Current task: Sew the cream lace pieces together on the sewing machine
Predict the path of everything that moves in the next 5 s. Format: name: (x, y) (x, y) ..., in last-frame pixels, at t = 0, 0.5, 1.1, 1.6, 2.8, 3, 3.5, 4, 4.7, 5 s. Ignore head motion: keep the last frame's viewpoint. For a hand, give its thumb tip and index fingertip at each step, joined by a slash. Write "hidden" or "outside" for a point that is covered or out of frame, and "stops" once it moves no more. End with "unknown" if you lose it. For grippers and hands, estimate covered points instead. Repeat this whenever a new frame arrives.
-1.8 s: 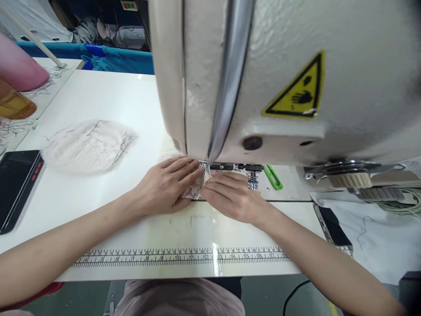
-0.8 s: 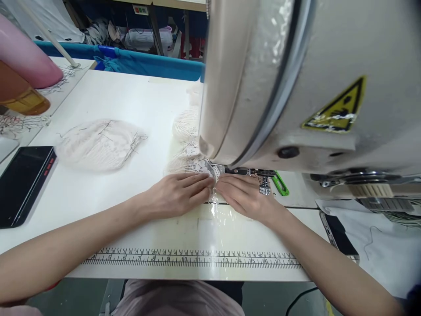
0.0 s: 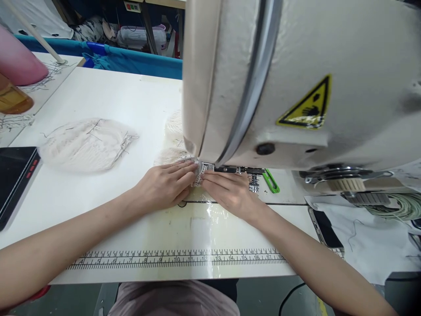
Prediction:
cream lace piece: (184, 162) (183, 161) (182, 156) (181, 156) (181, 151) (179, 150) (184, 154) (178, 154) stops
cream lace piece: (87, 145) (87, 145) (87, 145) (87, 145) (87, 145) (87, 145) (87, 145) (89, 148) (146, 223) (185, 214)
left hand: (190, 181)/(195, 178) (191, 182)/(201, 173) (194, 185)/(205, 173) (192, 181)/(200, 173) (196, 180)/(200, 165) (196, 181)/(200, 166) (173, 166)/(171, 162) (98, 145)/(98, 148) (149, 177)/(142, 177) (192, 174)/(189, 172)
right hand: (211, 183)/(201, 187) (215, 179)/(205, 179) (217, 176)/(208, 169) (213, 178)/(207, 171) (206, 183)/(202, 171) (212, 180)/(206, 172) (220, 177)/(214, 169) (214, 177)/(213, 168) (218, 171)/(211, 166) (226, 169)/(218, 170)

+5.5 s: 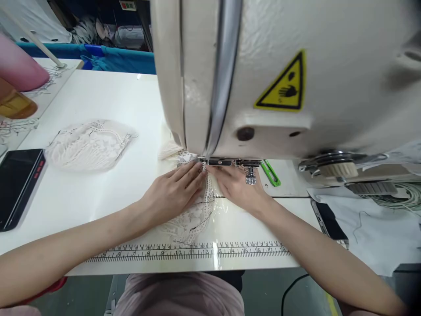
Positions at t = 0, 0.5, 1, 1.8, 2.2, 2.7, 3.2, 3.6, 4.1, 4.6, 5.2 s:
cream lace piece: (191, 206) (188, 203) (188, 202) (187, 187) (195, 181) (194, 182) (192, 180) (192, 179) (191, 177) (186, 170) (186, 170)
left hand: (202, 190)/(208, 173) (201, 185)/(206, 170) (202, 184)/(206, 169) (188, 242)/(189, 232) (184, 203)/(187, 194) (196, 192)/(199, 195) (194, 198)/(205, 190) (193, 193)/(206, 186) (192, 190)/(205, 184) (189, 186)/(192, 180) (187, 183)/(197, 171)
right hand: (218, 174)/(205, 168) (220, 172)/(209, 165) (218, 169)/(210, 163) (222, 184)/(213, 194) (217, 193)/(217, 198) (209, 196)/(206, 191) (211, 191)/(205, 193) (214, 188)/(207, 186) (213, 188)/(205, 187) (204, 186)/(195, 184) (211, 179)/(201, 181)

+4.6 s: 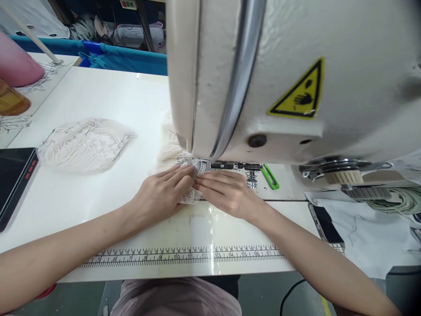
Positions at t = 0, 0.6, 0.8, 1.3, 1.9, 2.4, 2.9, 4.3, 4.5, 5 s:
cream lace piece: (185, 172) (185, 172) (186, 171) (185, 168) (184, 164) (184, 162) (182, 160) (186, 161) (185, 159) (182, 158)
left hand: (188, 188)/(192, 182) (186, 186)/(196, 173) (192, 189)/(200, 173) (195, 191)/(205, 174) (192, 187)/(203, 177) (182, 180)/(199, 173) (187, 183)/(199, 172) (193, 188)/(205, 177) (191, 188)/(202, 175) (191, 183)/(198, 171)
right hand: (204, 189)/(194, 187) (210, 182)/(201, 184) (211, 181)/(203, 181) (214, 177)/(208, 177) (214, 174)/(206, 173) (211, 179)/(202, 181) (208, 181)/(201, 185) (214, 177)/(209, 173) (213, 178)/(205, 175) (211, 178)/(202, 180)

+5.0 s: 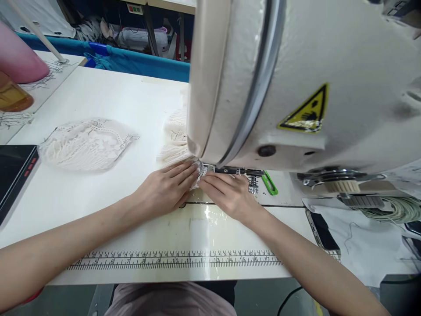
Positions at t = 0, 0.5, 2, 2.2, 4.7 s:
cream lace piece: (184, 161) (184, 159) (181, 156) (181, 155) (180, 152)
left hand: (192, 187)/(199, 175) (193, 186)/(200, 175) (195, 184)/(202, 171) (191, 186)/(204, 177) (104, 148)/(107, 154)
right hand: (212, 181)/(203, 184) (215, 182)/(201, 183) (211, 176)/(203, 166) (213, 179)/(205, 170) unknown

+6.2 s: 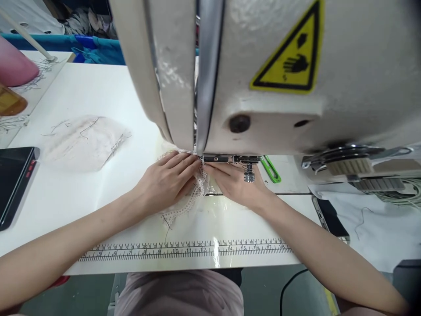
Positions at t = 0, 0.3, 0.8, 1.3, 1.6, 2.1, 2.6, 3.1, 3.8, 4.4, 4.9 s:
cream lace piece: (183, 191) (183, 190) (183, 191) (180, 184) (184, 177) (185, 173) (185, 170) (188, 173) (191, 172) (187, 170) (183, 166)
left hand: (197, 179)/(204, 164) (196, 179)/(202, 163) (197, 178)/(203, 162) (161, 224)/(176, 212) (173, 190)/(176, 178) (180, 168)/(182, 177) (183, 172)/(189, 175) (184, 179)/(200, 167) (190, 182)/(202, 167) (186, 180)/(200, 168) (181, 175)/(196, 166)
right hand: (211, 173)/(201, 166) (212, 175)/(201, 172) (215, 173)/(204, 171) (221, 173)/(205, 172) (213, 179)/(202, 177) (208, 179)/(201, 177) (210, 175)/(202, 179) (209, 177)/(200, 183) (212, 175)/(205, 178) (213, 174)/(201, 177) (207, 174)/(199, 177)

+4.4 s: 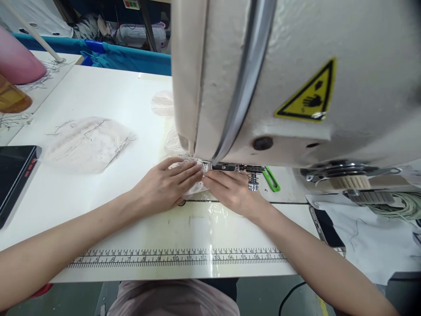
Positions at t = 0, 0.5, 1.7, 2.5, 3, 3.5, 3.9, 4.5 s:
cream lace piece: (192, 176) (189, 172) (191, 168) (191, 163) (189, 162) (191, 171) (191, 172) (188, 177)
left hand: (189, 186)/(203, 174) (185, 181)/(199, 172) (191, 185)/(199, 169) (191, 183)/(200, 175) (189, 179)/(192, 180) (188, 187)/(184, 190) (191, 190)/(187, 191) (185, 191)/(200, 173)
right hand: (215, 181)/(203, 183) (210, 181)/(202, 183) (213, 178)/(206, 177) (215, 176)/(203, 170) (211, 178)/(202, 177) (204, 187)/(199, 191) (199, 198)/(195, 203) (197, 198)/(195, 201)

